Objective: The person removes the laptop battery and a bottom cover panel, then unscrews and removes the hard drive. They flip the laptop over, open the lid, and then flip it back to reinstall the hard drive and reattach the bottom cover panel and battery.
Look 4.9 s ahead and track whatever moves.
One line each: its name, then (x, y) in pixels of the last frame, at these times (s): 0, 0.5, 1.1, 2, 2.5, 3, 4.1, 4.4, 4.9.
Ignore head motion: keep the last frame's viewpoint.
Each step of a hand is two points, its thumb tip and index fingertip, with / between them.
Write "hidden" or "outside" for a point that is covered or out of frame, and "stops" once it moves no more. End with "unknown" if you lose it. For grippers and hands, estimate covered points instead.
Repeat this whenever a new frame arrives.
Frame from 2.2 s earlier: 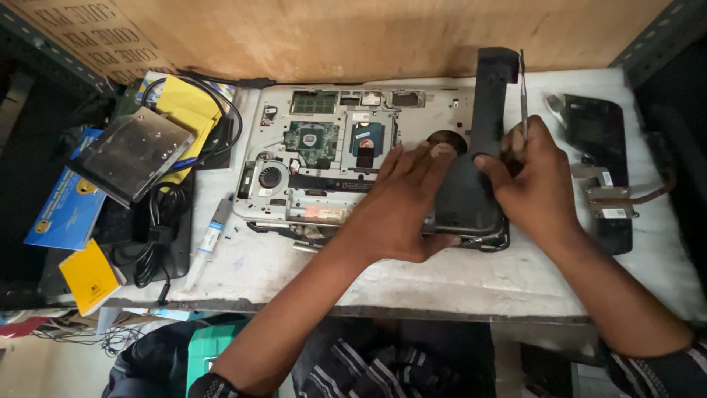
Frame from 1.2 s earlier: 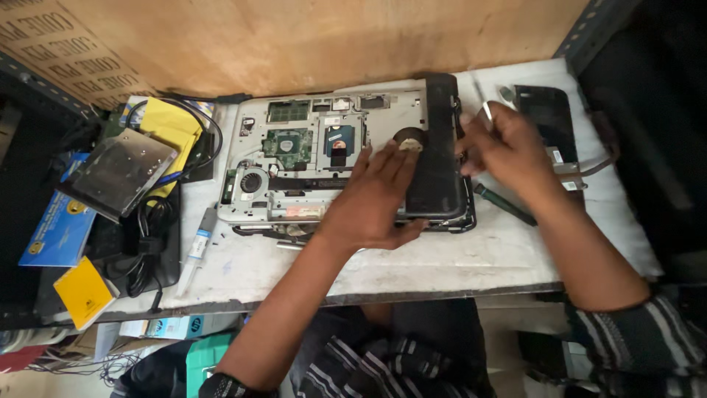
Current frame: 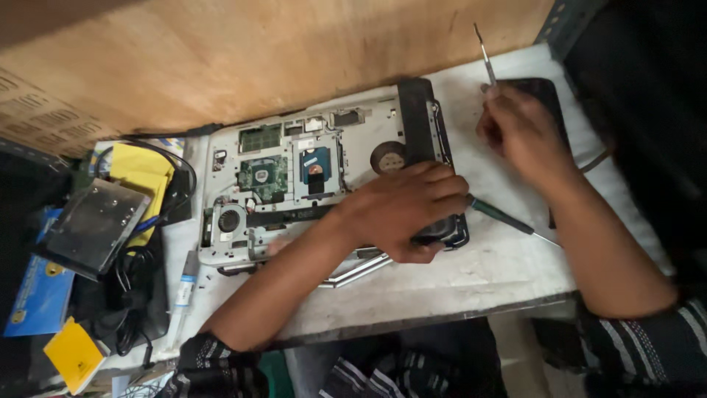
black L-shaped cover panel: (421, 149) (418, 155) (422, 183) (425, 184) (426, 181) (422, 183) (426, 189) (428, 189) (429, 184)
metal pry tool: (490, 75) (512, 77) (543, 258) (489, 298) (461, 318) (466, 314) (501, 267) (504, 290) (471, 319)
opened silver laptop chassis: (326, 177) (326, 177) (326, 177) (326, 177) (326, 177) (319, 182) (324, 190) stops
left hand: (432, 253)/(462, 210) (417, 245)/(457, 209) (410, 252)/(397, 167) (412, 252)/(404, 175) (412, 249)/(402, 191) (409, 250)/(399, 194) (421, 259)/(407, 203) (419, 256)/(406, 204) (421, 250)/(408, 201)
right hand: (492, 92)/(484, 120) (503, 94)/(492, 112) (492, 252)/(483, 235) (461, 284)/(448, 273) (460, 292)/(443, 275) (447, 273)/(438, 266) (470, 263)/(472, 258) (461, 271)/(470, 274) (451, 273)/(471, 291)

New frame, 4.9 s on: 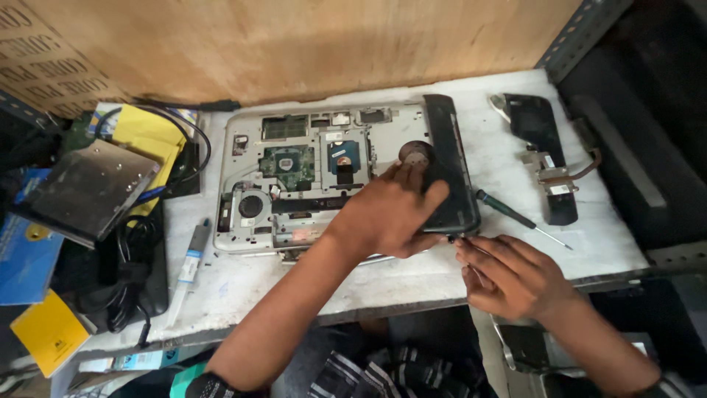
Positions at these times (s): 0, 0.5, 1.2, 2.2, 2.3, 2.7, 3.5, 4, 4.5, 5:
black L-shaped cover panel: (453, 177) (443, 154) (433, 160) (442, 166) (444, 164) (448, 163) (449, 163) (448, 163) (445, 173) (443, 168)
metal pry tool: (486, 304) (489, 285) (525, 125) (478, 132) (481, 131) (491, 127) (491, 128) (489, 127) (484, 126) (487, 109)
left hand: (439, 239)/(431, 192) (445, 215)/(427, 173) (433, 222)/(418, 162) (434, 241)/(421, 174) (434, 241)/(422, 174) (434, 241)/(423, 180) (435, 242)/(424, 180) (433, 242)/(425, 183) (437, 240)/(429, 178) (419, 206)/(427, 155)
right hand: (467, 261)/(487, 278) (473, 239)/(499, 255) (493, 146)/(502, 125) (462, 167)/(461, 144) (465, 168)/(467, 144) (470, 167)/(475, 142) (469, 167)/(475, 145) (468, 167)/(476, 145) (452, 170)/(468, 145) (461, 139)/(471, 126)

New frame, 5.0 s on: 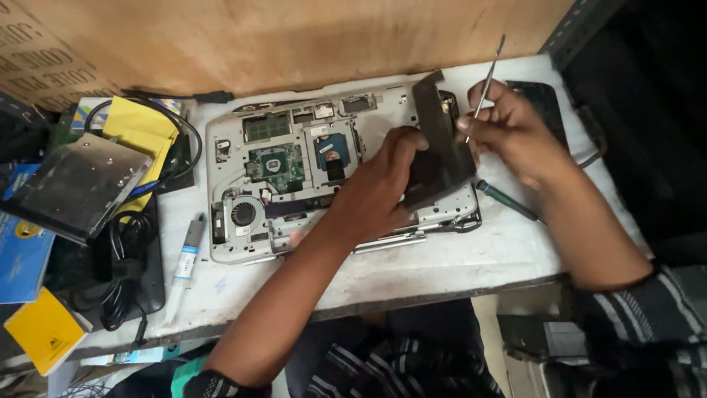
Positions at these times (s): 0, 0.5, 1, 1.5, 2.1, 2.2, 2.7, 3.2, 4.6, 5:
black L-shaped cover panel: (439, 155) (381, 110) (389, 106) (394, 103) (356, 91) (324, 84) (310, 95) (342, 90) (501, 89) (500, 96)
metal pry tool: (485, 90) (477, 93) (557, 56) (566, 59) (571, 68) (556, 65) (472, 143) (503, 108) (540, 78) (481, 148)
left hand: (414, 195)/(422, 141) (348, 159)/(367, 129) (340, 128)/(379, 120) (354, 150)/(361, 131) (316, 110)/(325, 96) (292, 105)/(296, 88) (287, 131)/(283, 108) (312, 117)/(337, 122) (208, 159)/(196, 167) (223, 148)/(198, 163)
right hand: (458, 122)/(467, 108) (471, 111)/(468, 103) (536, 73)/(534, 88) (547, 79)/(539, 82) (525, 83)/(544, 92) (527, 102)/(522, 111) (465, 165)/(454, 170) (506, 127)/(496, 146) (513, 109)/(538, 114) (462, 184)/(492, 173)

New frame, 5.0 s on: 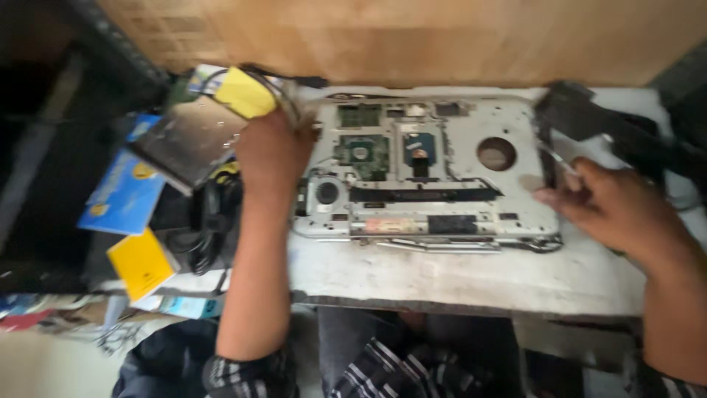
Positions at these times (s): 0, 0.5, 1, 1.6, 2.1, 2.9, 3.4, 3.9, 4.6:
metal pry tool: (569, 168) (585, 202) (596, 204) (584, 216) (586, 119) (578, 175) hidden hidden hidden
opened silver laptop chassis: (423, 169) (420, 150) (424, 150) (419, 165) stops
left hand: (312, 124)/(284, 133) (313, 101)/(293, 130) (310, 109)/(303, 124) (309, 114)/(295, 136) (302, 127)/(293, 135) (299, 155)/(290, 160) (336, 141)/(327, 117) (358, 208)/(364, 173) (356, 197)/(370, 172)
right hand: (542, 201)/(574, 196) (512, 217)/(559, 210) (525, 217)/(565, 198) (515, 225)/(567, 228) (587, 134)/(595, 150) (565, 157)/(582, 168) (490, 142)/(489, 136) (466, 212)/(465, 179) (526, 132)/(530, 119)

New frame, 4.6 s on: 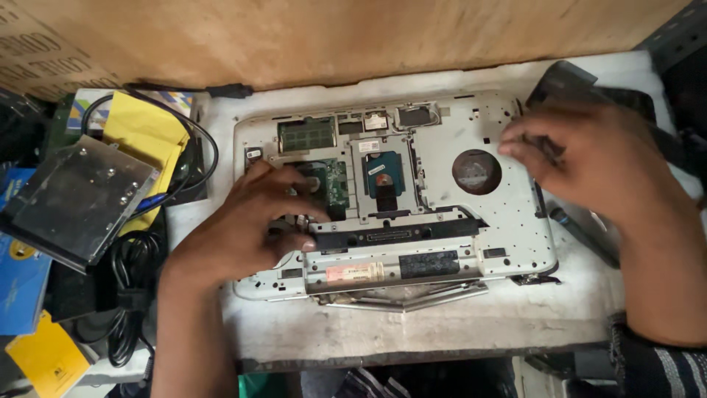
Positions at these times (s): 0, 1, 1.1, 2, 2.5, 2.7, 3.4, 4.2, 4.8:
left hand: (311, 252)/(324, 220) (161, 179)/(165, 145) (168, 179)/(177, 146) (256, 160)/(239, 164) (247, 168)/(252, 157) (259, 196)/(284, 170) (258, 216)/(304, 198) (256, 213)/(290, 180) (295, 210)/(321, 192)
right hand: (505, 153)/(509, 137) (483, 155)/(479, 114) (484, 155)/(480, 112) (525, 135)/(504, 105) (521, 132)/(509, 118) (515, 124)/(506, 115) (512, 118)/(499, 112) (518, 122)/(505, 115) (516, 122)/(503, 113)

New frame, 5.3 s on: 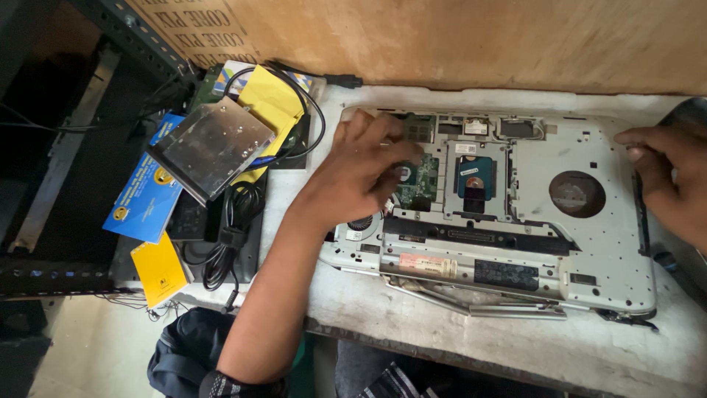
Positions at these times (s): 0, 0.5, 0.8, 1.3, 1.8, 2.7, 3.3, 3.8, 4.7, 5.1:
opened silver laptop chassis: (482, 203) (482, 203) (482, 203) (482, 203) (482, 203) (482, 203) (481, 203) (485, 199) (464, 208) (465, 208)
left hand: (395, 180)/(418, 160) (402, 195)/(420, 139) (401, 184)/(409, 132) (370, 186)/(399, 140) (300, 144)/(315, 107) (340, 146)/(338, 131) (349, 136)/(337, 145) (350, 133)/(336, 144) stops
right hand: (638, 152)/(626, 139) (632, 153)/(622, 139) (629, 148)/(621, 137) (635, 155)/(626, 143) (636, 161)/(631, 149) (633, 162)/(627, 149) (632, 174)/(642, 162) (621, 155)/(626, 158) (456, 304)/(460, 286) (456, 308)/(463, 295)

